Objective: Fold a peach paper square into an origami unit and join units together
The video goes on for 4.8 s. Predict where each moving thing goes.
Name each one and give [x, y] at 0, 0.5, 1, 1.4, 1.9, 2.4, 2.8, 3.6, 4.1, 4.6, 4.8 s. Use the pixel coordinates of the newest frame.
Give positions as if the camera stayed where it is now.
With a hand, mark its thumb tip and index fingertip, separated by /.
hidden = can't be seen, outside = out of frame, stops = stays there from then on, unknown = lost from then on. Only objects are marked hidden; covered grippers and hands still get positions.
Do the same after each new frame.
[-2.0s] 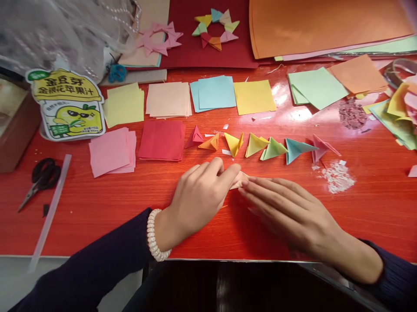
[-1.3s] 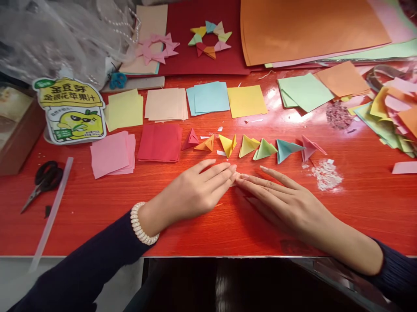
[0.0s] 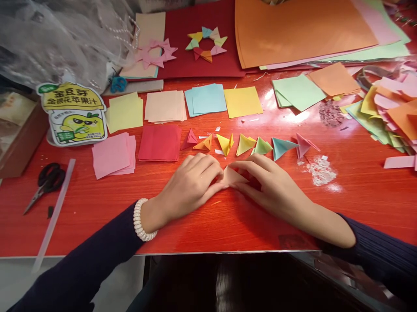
left hand: [227, 182]/[221, 177] [224, 176]/[224, 177] [226, 184]/[230, 181] [225, 184]/[230, 178] [223, 184]/[229, 181] [223, 186]/[227, 182] [224, 187]/[225, 184] [219, 190]/[228, 187] [221, 191]/[230, 185] [219, 193]/[232, 183] [219, 192]/[235, 183]
right hand: [236, 180]/[231, 170] [238, 176]/[239, 176] [243, 176]/[237, 177] [243, 179]/[235, 179] [243, 183]/[237, 182] [245, 184]/[235, 183] [245, 186]/[234, 184] [246, 185]/[234, 183] [245, 186]/[238, 185] [243, 187]/[235, 178] [244, 185]/[238, 180]

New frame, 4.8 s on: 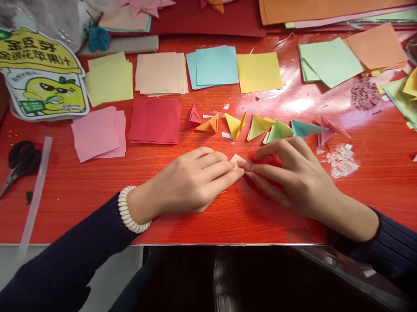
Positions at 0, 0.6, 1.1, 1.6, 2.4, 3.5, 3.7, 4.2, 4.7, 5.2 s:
peach origami paper: [238, 163] [239, 163] [235, 166] [241, 169] [245, 176] [247, 174] [244, 170] [239, 167] [239, 168] [237, 164]
left hand: [224, 181]/[243, 172] [224, 183]/[244, 172] [225, 191]/[242, 175] [239, 174]/[233, 165] [251, 169]/[244, 168] [254, 190]/[267, 158] [254, 185]/[261, 157] [243, 178]/[250, 154] [243, 175]/[241, 168] [246, 175]/[245, 167]
right hand: [253, 174]/[246, 168] [255, 174]/[252, 171] [253, 174]/[246, 165] [260, 165]/[249, 149] [245, 186]/[250, 197] [252, 184]/[236, 185] [253, 183]/[231, 174] [253, 175]/[247, 163] [248, 179]/[246, 170] [253, 173]/[250, 174]

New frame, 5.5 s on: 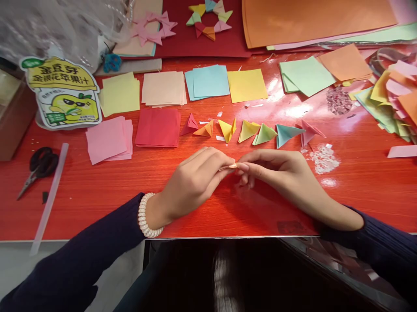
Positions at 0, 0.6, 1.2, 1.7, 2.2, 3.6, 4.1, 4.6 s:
peach origami paper: [233, 166] [233, 166] [230, 169] [231, 177] [228, 177] hidden [330, 133] [327, 127]
left hand: [230, 172]/[235, 167] [230, 173]/[234, 168] [240, 176]/[235, 175] [240, 182]/[235, 179] [241, 182]/[231, 177] [224, 159]/[226, 142] [212, 150]/[218, 141] [184, 124]/[186, 106]
right hand: [242, 168]/[236, 172] [241, 167]/[235, 171] [237, 177]/[241, 185] [236, 183]/[245, 192] [235, 182]/[243, 190] unknown

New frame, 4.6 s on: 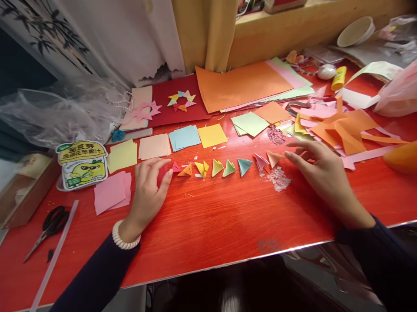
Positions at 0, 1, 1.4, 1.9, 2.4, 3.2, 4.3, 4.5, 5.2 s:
pink origami unit: [261, 162] [281, 140] [253, 203] stops
red origami unit: [176, 167] [176, 168] [176, 169] [177, 171] [165, 171] [186, 178] [202, 181] [202, 182] [196, 171]
orange origami unit: [186, 171] [186, 171] [186, 171] [186, 172] [179, 169] [191, 176] [215, 176] [215, 177] [221, 162]
left hand: [170, 172]/[169, 160] [176, 174]/[174, 159] [179, 173]/[180, 165] [177, 176]/[179, 164] [168, 172]/[167, 159] [187, 180]/[191, 181] [205, 181]/[204, 172] [204, 181]/[206, 173] [200, 175]/[206, 173]
right hand: [288, 154]/[289, 146] [287, 149]/[282, 127] [250, 179]/[243, 167] [193, 170]/[193, 169] [190, 169]/[192, 166] [208, 178]/[207, 173] [213, 177]/[221, 172] [210, 185]/[217, 176] [220, 163]/[217, 165]

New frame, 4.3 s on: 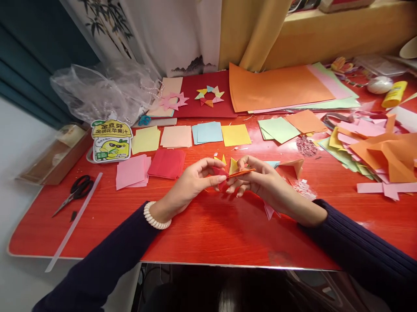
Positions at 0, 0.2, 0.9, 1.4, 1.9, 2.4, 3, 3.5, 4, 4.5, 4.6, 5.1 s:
red origami unit: [222, 177] [222, 178] [218, 166] [221, 175] [222, 178] [221, 178] [222, 181] [222, 181] [222, 180] [222, 179] [222, 179] [223, 182]
orange origami unit: [238, 174] [238, 175] [249, 161] [246, 167] [247, 170] [247, 176] [246, 181] stops
left hand: [226, 178]/[226, 168] [225, 177]/[227, 170] [223, 170]/[228, 169] [223, 179]/[232, 172] [222, 181]/[233, 173] [220, 181]/[232, 174] [221, 183]/[234, 175] [222, 183]/[232, 174] [221, 183]/[231, 173] [223, 183]/[230, 175] [224, 184]/[230, 176] [225, 187]/[231, 180]
right hand: [236, 175]/[244, 172] [231, 182]/[239, 175] [247, 161]/[242, 163] [243, 175]/[241, 169] [239, 180]/[243, 171] [244, 181]/[234, 176] [243, 185]/[230, 180] [244, 187]/[231, 182] [243, 187]/[231, 181] [241, 184]/[232, 179] [240, 184]/[232, 178] [241, 188]/[240, 180]

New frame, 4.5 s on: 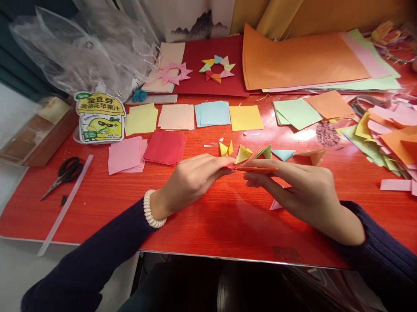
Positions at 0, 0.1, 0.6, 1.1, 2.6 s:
orange origami unit: [257, 168] [257, 168] [259, 170] [258, 177] [259, 174]
right hand: [253, 175]/[243, 168] [252, 175]/[243, 167] [253, 180]/[252, 171] [256, 177]/[243, 174] [251, 176]/[244, 172]

